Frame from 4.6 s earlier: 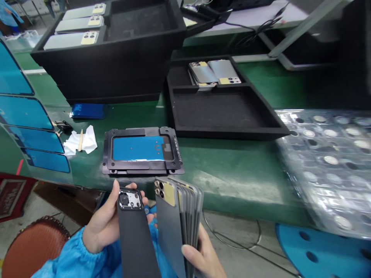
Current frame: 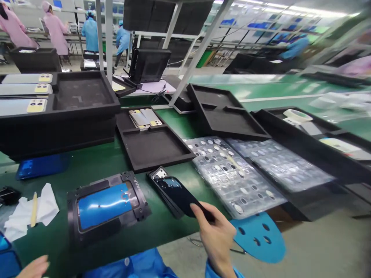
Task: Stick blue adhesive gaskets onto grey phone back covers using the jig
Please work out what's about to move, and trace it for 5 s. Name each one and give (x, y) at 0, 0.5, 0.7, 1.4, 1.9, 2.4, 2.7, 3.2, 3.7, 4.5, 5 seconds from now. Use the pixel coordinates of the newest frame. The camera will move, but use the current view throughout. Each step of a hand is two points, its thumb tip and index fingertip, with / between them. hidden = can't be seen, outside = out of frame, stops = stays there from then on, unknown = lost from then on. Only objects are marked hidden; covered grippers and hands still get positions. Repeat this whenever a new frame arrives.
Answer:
grey phone back cover: (185, 198) (117, 243) (109, 243) (118, 202) (117, 210) (117, 207) (115, 209) (113, 210) (113, 209) (112, 210) (111, 206)
right hand: (191, 204)/(191, 204) (132, 265)/(125, 238) (134, 248)/(125, 226) (137, 209)/(125, 184) (138, 214)/(123, 182) (136, 210)/(121, 181) (135, 211)/(119, 186) (133, 211)/(119, 188) (132, 211)/(116, 188) (124, 227)/(112, 201) (128, 206)/(130, 189)

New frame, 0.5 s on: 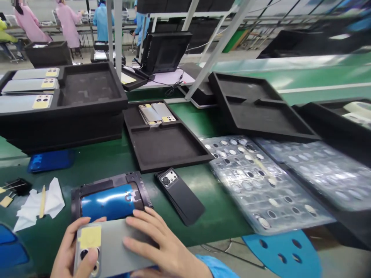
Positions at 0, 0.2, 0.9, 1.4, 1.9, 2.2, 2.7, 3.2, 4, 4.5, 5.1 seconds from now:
grey phone back cover: (116, 247) (108, 245) (120, 203) (119, 211) (119, 208) (117, 210) (115, 210) (115, 209) (114, 210) (113, 206) (112, 205)
right hand: (131, 273)/(125, 243) (135, 253)/(126, 230) (140, 212)/(128, 186) (141, 217)/(126, 183) (139, 212)/(125, 182) (138, 213)/(122, 186) (136, 212)/(122, 188) (135, 213)/(119, 188) (125, 228)/(115, 200) (131, 209)/(134, 190) (90, 225)/(98, 199)

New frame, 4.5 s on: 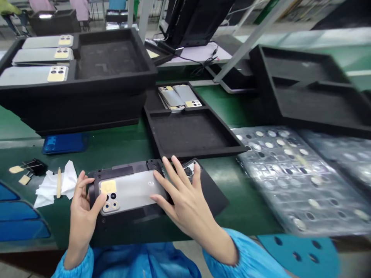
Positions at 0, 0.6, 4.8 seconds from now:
grey phone back cover: (132, 192) (130, 191) (127, 127)
right hand: (153, 196)/(154, 177) (109, 208)/(116, 183) (138, 158)/(139, 139)

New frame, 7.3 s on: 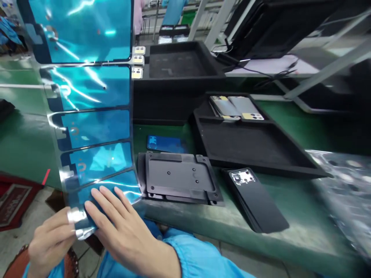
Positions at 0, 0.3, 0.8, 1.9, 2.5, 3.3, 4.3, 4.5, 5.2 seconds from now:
grey phone back cover: (259, 199) (259, 199) (259, 199) (258, 191) (225, 216) (198, 194) (184, 175) stops
blue adhesive gasket: (104, 202) (102, 198) (200, 164) (179, 167) (179, 166) (179, 166) hidden hidden hidden
blue adhesive gasket: (96, 162) (94, 165) (98, 149) stops
clear film strip of blue gaskets: (92, 120) (80, 111) (92, 138) stops
right hand: (97, 225)/(86, 206) (132, 203)/(117, 196) (202, 173)/(248, 161) (252, 196)/(273, 191) (276, 241)/(255, 227) (218, 206)/(218, 176) (200, 184)/(193, 158) stops

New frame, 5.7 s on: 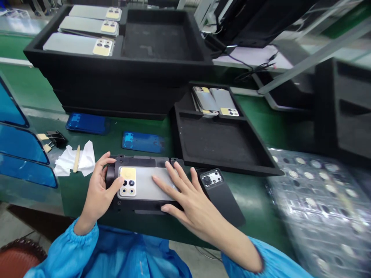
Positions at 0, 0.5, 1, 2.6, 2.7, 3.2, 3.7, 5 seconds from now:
grey phone back cover: (150, 184) (148, 181) (148, 181) (143, 229) (145, 232) (164, 253) outside (115, 220)
blue adhesive gasket: hidden hidden hidden (145, 231) (146, 234) (166, 257) outside (115, 221)
left hand: (122, 176)/(113, 165) (123, 175)/(113, 167) (124, 174)/(114, 170) (125, 224)/(150, 200) (128, 215)/(156, 207) (147, 234)/(166, 227) (90, 235)/(146, 253) (84, 193)/(130, 199)
right hand: (155, 203)/(149, 177) (170, 181)/(171, 169) (142, 220)/(155, 191) outside outside (165, 237)/(182, 231) (205, 227)/(228, 212) outside

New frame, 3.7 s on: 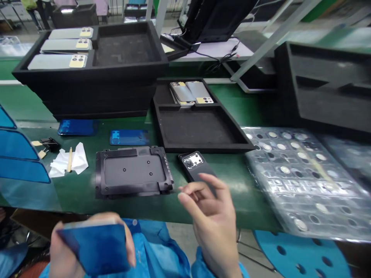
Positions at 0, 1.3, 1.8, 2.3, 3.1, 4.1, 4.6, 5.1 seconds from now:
grey phone back cover: (94, 246) (102, 204) (94, 239) (110, 181) (128, 143) (127, 139) stops
blue adhesive gasket: (94, 247) (102, 204) (94, 239) (110, 181) (128, 143) (127, 139) stops
blue adhesive gasket: (23, 170) (23, 170) (23, 170) (23, 170) (39, 175) (14, 241) (146, 162) (139, 168)
clear film strip of blue gaskets: (17, 148) (17, 148) (17, 148) (17, 148) outside hidden outside outside
left hand: (73, 204)/(118, 215) (74, 182)/(111, 182) unknown
right hand: (174, 196)/(191, 181) (101, 250)/(107, 273) (120, 269)/(131, 211) (122, 198)/(134, 153) (134, 141)/(134, 137) (46, 268)/outside (154, 162)/(197, 137) (145, 170)/(167, 150)

